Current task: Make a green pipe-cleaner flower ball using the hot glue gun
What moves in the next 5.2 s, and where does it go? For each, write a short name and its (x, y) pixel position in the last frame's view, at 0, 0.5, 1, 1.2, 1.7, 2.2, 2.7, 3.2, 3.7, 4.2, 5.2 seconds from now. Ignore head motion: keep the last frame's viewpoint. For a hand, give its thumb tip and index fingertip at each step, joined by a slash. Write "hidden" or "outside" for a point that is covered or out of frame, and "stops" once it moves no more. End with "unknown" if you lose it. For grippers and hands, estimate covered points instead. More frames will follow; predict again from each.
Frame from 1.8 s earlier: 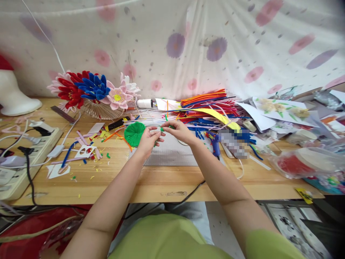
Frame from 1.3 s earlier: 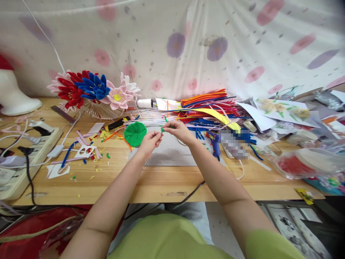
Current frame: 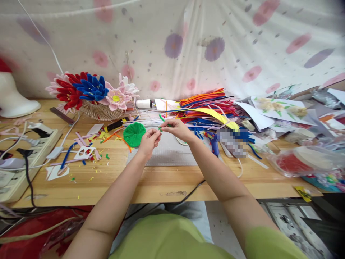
left hand: (163, 130)/(159, 135) (163, 127)/(158, 131) (162, 128)/(161, 126) (162, 128)/(161, 126) (160, 128)/(159, 128) (161, 133)/(163, 134) (156, 130)/(156, 131) (159, 135)/(163, 134) (154, 131)/(156, 133) (154, 130)/(155, 132) (156, 135)/(158, 135)
right hand: (160, 129)/(160, 129) (165, 128)/(162, 128) (166, 129)/(163, 129) (166, 129)/(163, 129) (164, 131)/(162, 132) (164, 128)/(163, 131) (163, 135)/(163, 138) (163, 129)/(164, 133) (161, 138)/(162, 141) (163, 137)/(164, 142) (159, 137)/(153, 130)

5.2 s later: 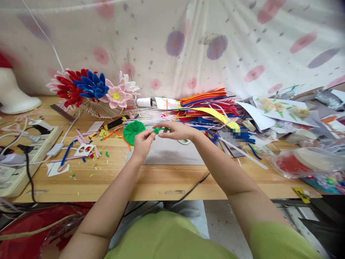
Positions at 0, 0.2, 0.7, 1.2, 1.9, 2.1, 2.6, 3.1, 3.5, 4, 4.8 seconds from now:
green pipe-cleaner ball on wire stem: (156, 131) (156, 131) (159, 130) (159, 133) (157, 131) (158, 130) (158, 130) (162, 134) (158, 130) (166, 137) (164, 135)
left hand: (156, 133)/(157, 134) (157, 134)/(156, 135) (158, 131)/(157, 134) (159, 134)/(159, 136) (155, 132)/(156, 132) (156, 132)/(157, 132) (158, 133)/(159, 134) (160, 136)/(162, 139) (156, 133)/(158, 137) (163, 140)/(166, 144) (162, 138)/(163, 142)
right hand: (159, 136)/(153, 129) (158, 135)/(155, 131) (158, 134)/(162, 135) (163, 132)/(164, 136) (162, 133)/(163, 135) (160, 134)/(162, 136) (161, 134)/(161, 135) (161, 126)/(162, 132) (163, 134)/(164, 136) (162, 123)/(162, 127) (162, 131)/(164, 133)

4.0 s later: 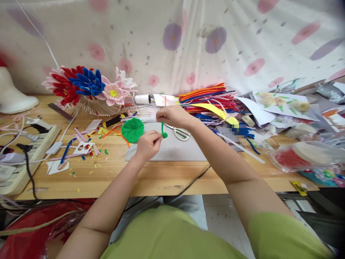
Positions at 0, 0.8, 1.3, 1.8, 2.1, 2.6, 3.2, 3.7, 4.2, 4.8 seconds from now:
green pipe-cleaner ball on wire stem: (164, 134) (161, 132) (160, 132) (159, 130) (154, 127) (156, 126) (156, 126) (150, 125) (154, 129) (154, 130)
blue hot glue gun: (215, 132) (215, 132) (215, 132) (215, 132) (215, 132) (215, 132) (215, 132) (215, 132) (212, 134) (201, 125)
left hand: (161, 137)/(163, 140) (159, 135)/(161, 138) (157, 134)/(160, 137) (158, 133)/(159, 136) (155, 130)/(155, 133) (159, 128)/(156, 128) (156, 121)/(156, 127) (149, 122)/(150, 126) (152, 125)/(153, 129) (152, 127)/(154, 130)
right hand: (159, 120)/(159, 124) (159, 128)/(161, 130) (162, 129)/(162, 133) (160, 129)/(161, 132) (157, 130)/(155, 131) (156, 127)/(157, 127) (157, 127)/(158, 129) (172, 132)/(172, 131) (206, 138)/(214, 139) (195, 128)/(194, 133)

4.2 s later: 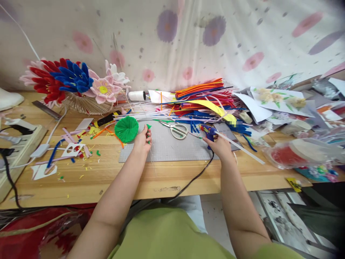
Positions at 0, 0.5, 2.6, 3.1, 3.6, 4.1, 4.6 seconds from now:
blue hot glue gun: (210, 133) (199, 125) (169, 125) (170, 126) (220, 131) (208, 131) (207, 134)
right hand: (203, 136)/(212, 137) (192, 127)/(191, 132) (165, 129)/(166, 130) (167, 131)/(167, 129) (211, 129)/(214, 133) (202, 133)/(209, 133) (162, 132)/(157, 127)

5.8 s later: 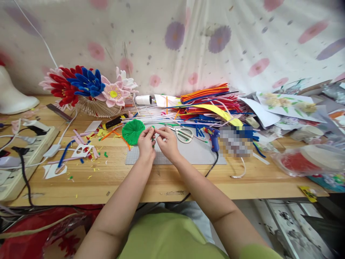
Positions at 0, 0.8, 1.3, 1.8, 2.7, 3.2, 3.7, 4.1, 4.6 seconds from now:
green pipe-cleaner ball on wire stem: (153, 129) (152, 128) (153, 129) (153, 130) (156, 130) (160, 134) (164, 128) (162, 126) (161, 125)
left hand: (155, 126)/(152, 129) (152, 124)/(150, 129) (151, 128)/(154, 128) (151, 126)/(154, 128) (154, 127)/(156, 129) (157, 127)/(160, 128) (165, 133)/(165, 134) stops
right hand: (159, 136)/(150, 131) (156, 137)/(149, 130) (170, 122)/(173, 131) (163, 125)/(166, 134) (157, 127)/(162, 124) (158, 129)/(162, 124) (165, 122)/(169, 120) (163, 123)/(167, 121) (163, 121)/(165, 124)

